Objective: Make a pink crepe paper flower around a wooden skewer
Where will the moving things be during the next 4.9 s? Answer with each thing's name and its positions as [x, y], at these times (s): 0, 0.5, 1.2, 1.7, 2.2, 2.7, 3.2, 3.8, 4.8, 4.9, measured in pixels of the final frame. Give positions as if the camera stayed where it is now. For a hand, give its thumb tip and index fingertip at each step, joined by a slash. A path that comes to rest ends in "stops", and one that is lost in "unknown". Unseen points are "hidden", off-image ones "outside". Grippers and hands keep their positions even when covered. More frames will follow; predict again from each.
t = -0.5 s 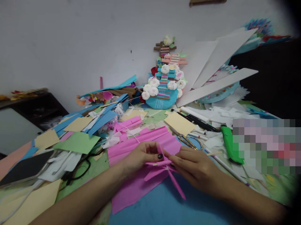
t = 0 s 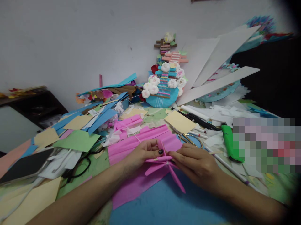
pink crepe paper flower: [166, 162] [167, 161] [167, 163] [168, 168] [167, 165] [167, 167] [164, 163] [171, 174] [173, 174] [174, 174]
wooden skewer: [170, 157] [171, 157] [173, 158] [173, 162] [177, 160] [176, 161] [178, 155] [177, 153] [181, 152] [178, 158]
left hand: [166, 154]/[165, 152] [164, 156]/[166, 151] [166, 158]/[167, 148] [168, 161]/[168, 150] [168, 160]/[168, 151] [167, 161]/[170, 153] [165, 160]/[167, 152] [173, 168]/[177, 161] [173, 160]/[168, 156] [174, 162]/[169, 157]
right hand: [175, 161]/[167, 157] [176, 159]/[167, 159] [174, 161]/[178, 164] [173, 162]/[180, 169] [172, 162]/[179, 167] [171, 162]/[178, 166] [179, 154]/[183, 156] [177, 157]/[169, 152] [177, 158]/[178, 156] [175, 164]/[177, 156]

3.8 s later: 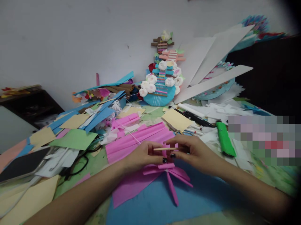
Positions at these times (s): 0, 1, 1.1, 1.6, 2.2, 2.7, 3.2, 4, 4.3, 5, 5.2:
pink crepe paper flower: [166, 169] [169, 169] [169, 169] [171, 169] [171, 167] [171, 163] [169, 171] [170, 173] stops
wooden skewer: [173, 149] [176, 148] [174, 154] [174, 154] [173, 152] [174, 149] [171, 151] [172, 151] [171, 154] [167, 155] [167, 154]
left hand: [169, 163]/[172, 157] [168, 156]/[164, 152] [169, 157]/[164, 153] [170, 157]/[164, 151] [170, 157]/[163, 150] [167, 154]/[162, 150] [166, 162]/[171, 153] [167, 154]/[170, 159] [167, 157]/[170, 158] [161, 161]/[167, 165] [162, 159]/[167, 160]
right hand: [173, 153]/[165, 148] [172, 154]/[174, 152] [170, 160]/[172, 152] [170, 159]/[176, 155] [170, 157]/[174, 156] [173, 154]/[171, 153] [174, 150]/[165, 150] [174, 151]/[164, 149] [170, 153]/[171, 156] [170, 155]/[169, 159] [168, 154]/[168, 157]

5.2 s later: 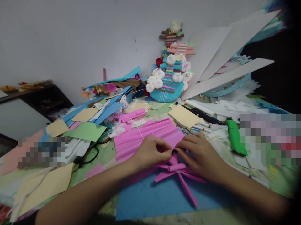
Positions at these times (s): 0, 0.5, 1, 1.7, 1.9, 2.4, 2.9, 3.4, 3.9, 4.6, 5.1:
pink crepe paper flower: [176, 168] [177, 166] [176, 164] [174, 161] [174, 160] [174, 158] [173, 156] [174, 154] [173, 156] [172, 156] [173, 150]
wooden skewer: [175, 149] [176, 149] [177, 148] [179, 146] [178, 146] [180, 145] [181, 145] [181, 144] [180, 146] [182, 145] [185, 142]
left hand: [170, 154]/[174, 155] [169, 150]/[177, 152] [174, 152]/[176, 151] [174, 153]/[179, 150] [172, 153]/[178, 150] [169, 150]/[178, 147] [168, 154]/[173, 146] [166, 154]/[171, 147] [170, 155]/[174, 151] [174, 151]/[173, 149] [173, 141]/[177, 142]
right hand: [177, 149]/[176, 152] [177, 148]/[178, 150] [177, 148]/[178, 149] [177, 147]/[179, 148] [178, 147]/[179, 148] [178, 146]/[181, 149] [179, 146]/[182, 148] [180, 145]/[183, 146] [178, 146]/[181, 146] [176, 148]/[181, 149] [179, 144]/[183, 145]

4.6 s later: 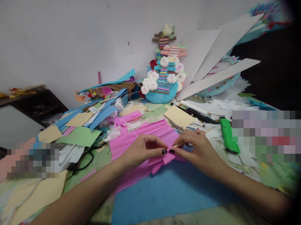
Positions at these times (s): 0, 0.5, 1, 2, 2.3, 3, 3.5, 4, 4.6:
pink crepe paper flower: [167, 157] [167, 151] [169, 146] [170, 143] stops
wooden skewer: [176, 146] [179, 143] [179, 140] [183, 139] stops
left hand: [168, 153]/[168, 150] [166, 143]/[171, 143] [163, 159]/[171, 139] [168, 156]/[171, 136] stops
right hand: [171, 149]/[176, 150] [173, 145]/[177, 146] [176, 140]/[180, 143] stops

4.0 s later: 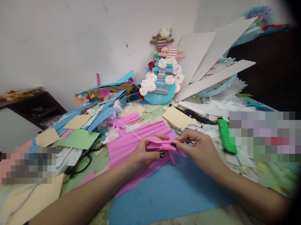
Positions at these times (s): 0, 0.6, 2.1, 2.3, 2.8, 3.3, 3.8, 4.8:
pink crepe paper flower: [166, 146] [166, 145] [166, 146] [165, 146] [157, 140] [172, 169] [172, 170] [168, 169]
wooden skewer: [181, 141] [181, 140] [181, 141] [181, 141] [188, 129] [175, 143] [168, 148] [167, 152]
left hand: [166, 158]/[168, 140] [166, 158]/[168, 139] [168, 154]/[168, 141] [166, 150]/[165, 141] [157, 140]/[152, 133] [172, 164]/[175, 151] [171, 167]/[174, 153] [173, 155]/[167, 146]
right hand: [175, 141]/[178, 145] [175, 141]/[177, 145] [174, 142]/[176, 145] [174, 142]/[173, 146] [188, 130]/[187, 134] [174, 156]/[171, 153] [172, 157]/[169, 158] [169, 157]/[165, 153]

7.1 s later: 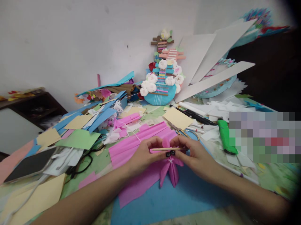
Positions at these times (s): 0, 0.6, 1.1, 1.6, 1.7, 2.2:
wooden skewer: [171, 149] [172, 146] [173, 146] [173, 152] [174, 151] [181, 150]
left hand: [172, 153]/[166, 150] [172, 154]/[165, 152] [171, 152]/[165, 151] [172, 158]/[167, 156] [172, 158]/[167, 155] [170, 155]/[165, 154]
right hand: [173, 151]/[171, 151] [174, 149]/[177, 153] [173, 148]/[176, 152] [173, 155]/[177, 155] [173, 154]/[178, 155] [176, 153]/[176, 152]

